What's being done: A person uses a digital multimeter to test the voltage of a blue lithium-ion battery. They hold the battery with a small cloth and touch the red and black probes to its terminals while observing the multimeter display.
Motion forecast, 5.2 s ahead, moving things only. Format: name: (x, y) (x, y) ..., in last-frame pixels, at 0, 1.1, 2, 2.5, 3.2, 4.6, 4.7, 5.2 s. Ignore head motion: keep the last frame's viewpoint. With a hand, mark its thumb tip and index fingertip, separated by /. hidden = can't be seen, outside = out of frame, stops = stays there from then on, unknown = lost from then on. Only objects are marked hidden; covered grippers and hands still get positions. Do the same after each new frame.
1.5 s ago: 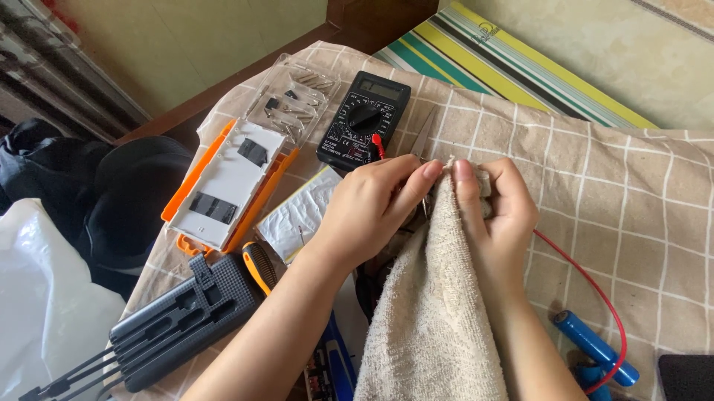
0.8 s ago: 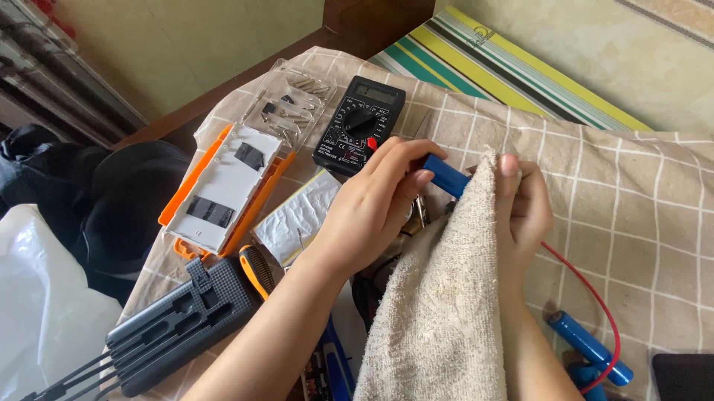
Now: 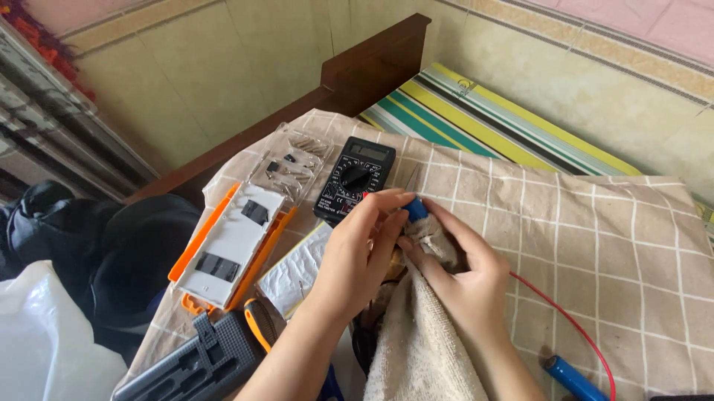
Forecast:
blue cylindrical battery: (417, 212) (438, 223) (417, 229) (418, 217) (383, 207) (391, 204) (386, 201) (407, 231)
beige terry cloth: (422, 329) (445, 314) (434, 308) (430, 301) (429, 303) (420, 302) (420, 303) (425, 308)
left hand: (399, 217)/(410, 203) (442, 266)/(430, 181) (399, 214)/(425, 213) (417, 241)/(412, 204) (373, 200)/(379, 167) (389, 208)/(376, 163) (382, 204)/(367, 160) (386, 202)/(400, 184)
right hand: (408, 247)/(426, 200) (457, 214)/(457, 252) (438, 225)/(443, 228) (434, 230)/(438, 222) (442, 248)/(448, 226) (423, 233)/(419, 222) (423, 232)/(423, 221) (420, 232)/(418, 217)

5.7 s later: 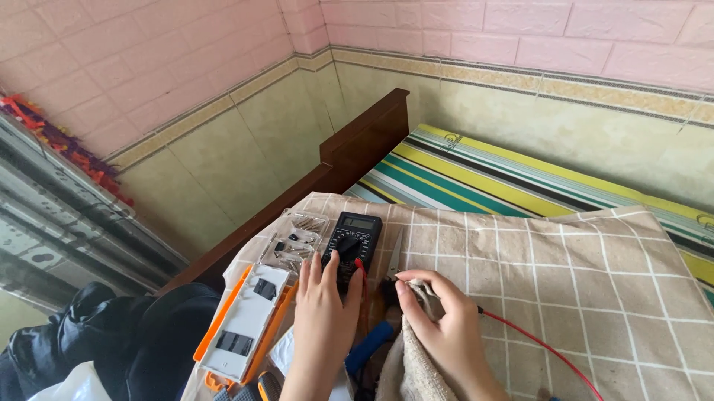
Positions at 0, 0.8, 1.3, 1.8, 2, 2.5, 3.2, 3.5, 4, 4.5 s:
left hand: (360, 275)/(334, 252) (348, 270)/(338, 250) (350, 247)/(340, 248) (350, 247)/(341, 247) (350, 246)/(337, 231) (359, 241)/(331, 227) (353, 239)/(333, 229) (353, 239)/(333, 229) (353, 240)/(333, 230) (354, 249)/(355, 239)

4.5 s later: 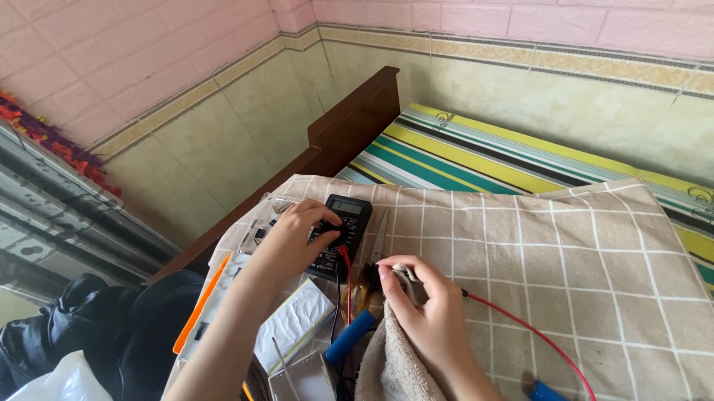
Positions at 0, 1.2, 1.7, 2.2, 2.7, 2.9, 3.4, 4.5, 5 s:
beige terry cloth: (390, 354) (393, 354) (396, 354) (397, 352) (396, 352) (401, 354) (408, 350) (404, 353) (403, 353)
black digital multimeter: (340, 234) (338, 233) (372, 234) (378, 247) (364, 269) (385, 251) (393, 240) (373, 259) (372, 259)
left hand: (338, 235)/(339, 224) (327, 232)/(330, 231) (357, 254)/(358, 236) (366, 267)/(368, 252) (354, 273)/(331, 235) (354, 273)/(331, 230) (359, 272)/(351, 229) (367, 270)/(353, 264) (366, 270)/(352, 266)
right hand: (383, 275)/(379, 268) (384, 273)/(379, 268) (395, 265)/(385, 251) (400, 264)/(388, 264) (395, 286)/(390, 253) (406, 280)/(413, 272) (415, 257)/(417, 282) (395, 268)/(385, 253) (392, 271)/(386, 250)

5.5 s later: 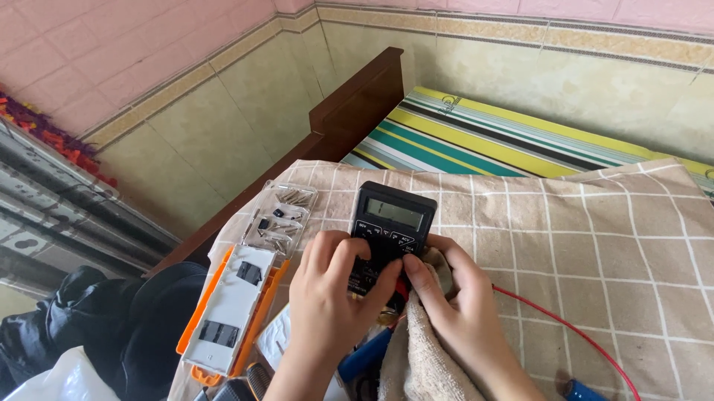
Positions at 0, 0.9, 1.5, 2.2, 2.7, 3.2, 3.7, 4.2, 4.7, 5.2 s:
left hand: (392, 261)/(366, 258) (388, 260)/(373, 255) (369, 253)/(346, 228) (384, 255)/(360, 255) (378, 258)/(365, 286) (375, 256)/(362, 262) (381, 257)/(360, 225) (361, 250)/(369, 235) (384, 258)/(384, 239) (383, 259)/(384, 237)
right hand: (407, 265)/(407, 245) (410, 261)/(405, 245) (414, 257)/(408, 240) (409, 265)/(406, 243) (400, 272)/(403, 243) (412, 262)/(410, 238) (412, 260)/(407, 233) stops

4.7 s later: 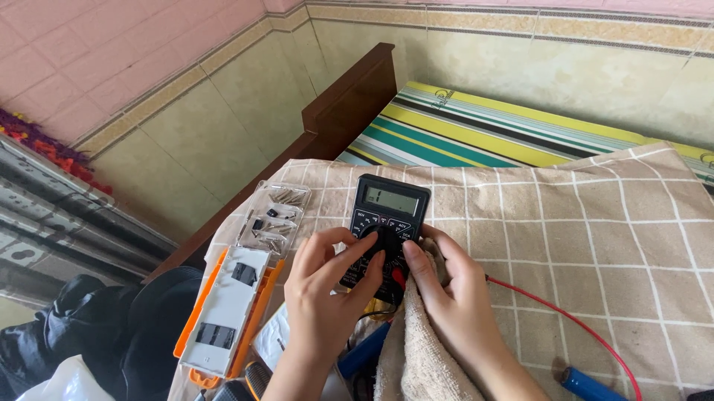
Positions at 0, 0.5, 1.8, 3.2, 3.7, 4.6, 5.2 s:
beige terry cloth: (415, 351) (415, 352) (414, 351) (425, 350) (430, 360) (439, 350) (453, 347)
black digital multimeter: (384, 236) (385, 235) (385, 235) (419, 250) (425, 270) (341, 214) (343, 215)
left hand: (377, 252)/(375, 233) (376, 254)/(376, 232) (376, 255)/(376, 228) (364, 266)/(376, 247) (372, 273)/(393, 276) (335, 227)/(307, 212) (401, 263)/(388, 261)
right hand: (407, 251)/(406, 221) (407, 250)/(402, 226) (407, 251)/(403, 223) (424, 261)/(420, 227) (432, 244)/(425, 213) (479, 230)/(470, 226) (528, 229)/(494, 253)

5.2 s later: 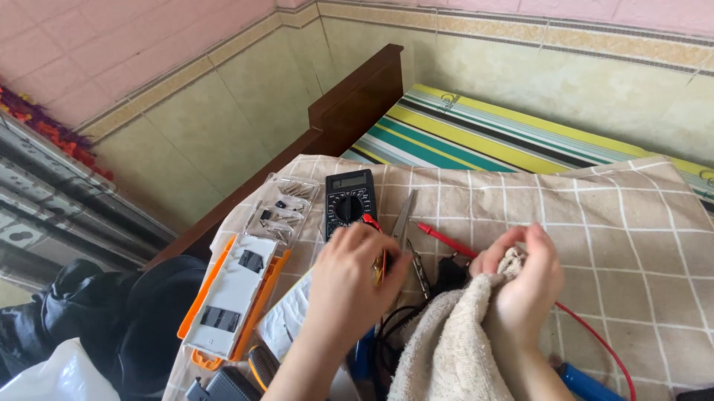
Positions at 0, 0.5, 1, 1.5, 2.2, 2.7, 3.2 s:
soldering iron: (421, 273) (415, 263) (384, 244) (422, 263) stops
left hand: (407, 257)/(394, 256) (432, 275)/(406, 280) (380, 227)/(369, 234) (412, 245)/(399, 249) (353, 228)/(333, 203) (353, 235)/(343, 203) (320, 223)/(329, 196)
right hand: (532, 229)/(498, 251) (557, 233)/(513, 250) (551, 233)/(510, 249) (551, 230)/(512, 250) (540, 227)/(502, 251) (535, 224)/(497, 248) (534, 224)/(495, 249)

